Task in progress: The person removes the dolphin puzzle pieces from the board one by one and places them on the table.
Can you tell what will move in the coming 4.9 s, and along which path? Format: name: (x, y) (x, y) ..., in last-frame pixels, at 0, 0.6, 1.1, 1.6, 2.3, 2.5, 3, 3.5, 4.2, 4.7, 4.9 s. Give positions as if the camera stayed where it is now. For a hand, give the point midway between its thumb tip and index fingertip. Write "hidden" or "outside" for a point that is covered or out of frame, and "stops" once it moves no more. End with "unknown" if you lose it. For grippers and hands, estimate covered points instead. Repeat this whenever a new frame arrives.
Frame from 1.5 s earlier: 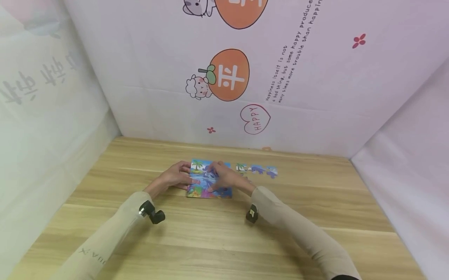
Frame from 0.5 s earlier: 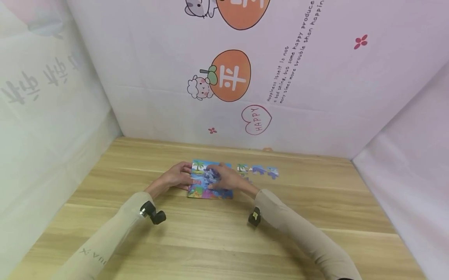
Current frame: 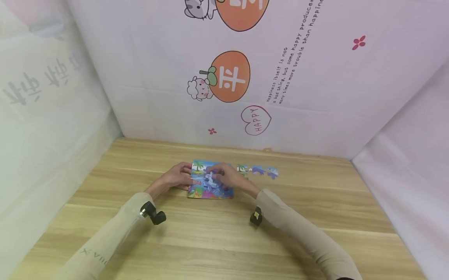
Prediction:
dolphin-body center puzzle piece: (211, 180) (214, 179) (238, 175) (255, 178) (261, 183) stops
right hand: (214, 174) (221, 171) (244, 166) (262, 172) (266, 178) (266, 178) (268, 179) (263, 176) (232, 177) (226, 180) (228, 183)

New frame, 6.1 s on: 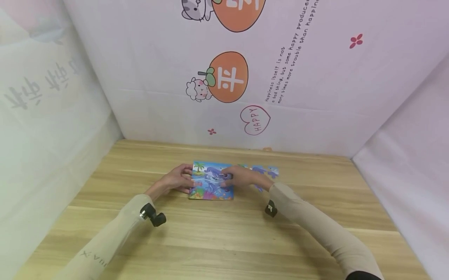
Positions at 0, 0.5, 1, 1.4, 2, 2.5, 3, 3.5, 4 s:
blue dolphin edge puzzle piece: (222, 178) (228, 174) (244, 170) (252, 172) (267, 177) (275, 181) (275, 183) (275, 183) hidden
right hand: (225, 182) (234, 176) (251, 167) (260, 168) (278, 174) (285, 179) (286, 183) (285, 182) (264, 177)

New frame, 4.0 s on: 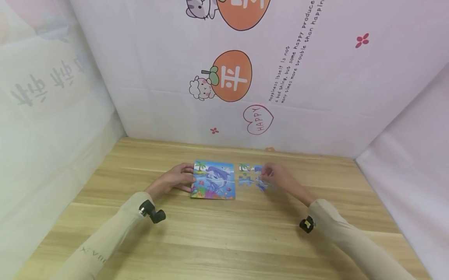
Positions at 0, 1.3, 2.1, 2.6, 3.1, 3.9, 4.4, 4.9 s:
green coral corner puzzle piece: (199, 192) (197, 190) (197, 189) (198, 188) (198, 188) (203, 187) (225, 190) (245, 199)
right hand: (266, 177) (201, 191) (202, 191) (202, 189) (200, 189) (211, 179) (231, 182) (251, 193)

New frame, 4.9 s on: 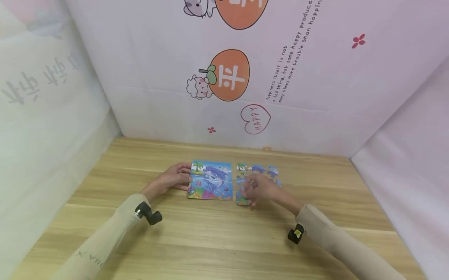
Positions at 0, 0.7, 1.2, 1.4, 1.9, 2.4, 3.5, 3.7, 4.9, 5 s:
pink coral edge puzzle piece: (210, 194) (210, 194) (210, 194) (210, 194) (210, 194) (208, 191) (211, 189) (213, 189) (246, 191) (250, 192)
right hand: (248, 193) (251, 193) (246, 187) (239, 185) (218, 185) (212, 190) (214, 189) (216, 188) (254, 188) (258, 188)

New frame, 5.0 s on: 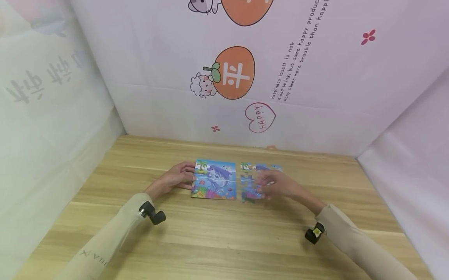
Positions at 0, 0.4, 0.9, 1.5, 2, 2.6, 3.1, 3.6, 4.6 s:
pink coral edge puzzle piece: (255, 192) (267, 196) stops
right hand: (263, 188) (275, 192) (276, 198) (275, 193) (262, 182) (232, 184) (229, 192) (227, 192) (233, 183)

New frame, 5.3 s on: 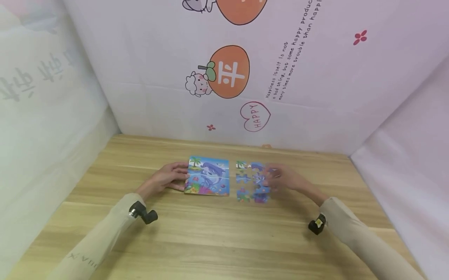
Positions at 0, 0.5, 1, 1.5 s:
blue corner puzzle piece with red fish: (264, 184) (282, 196) (279, 197) (277, 197)
right hand: (268, 181) (286, 188) (286, 194) (286, 195)

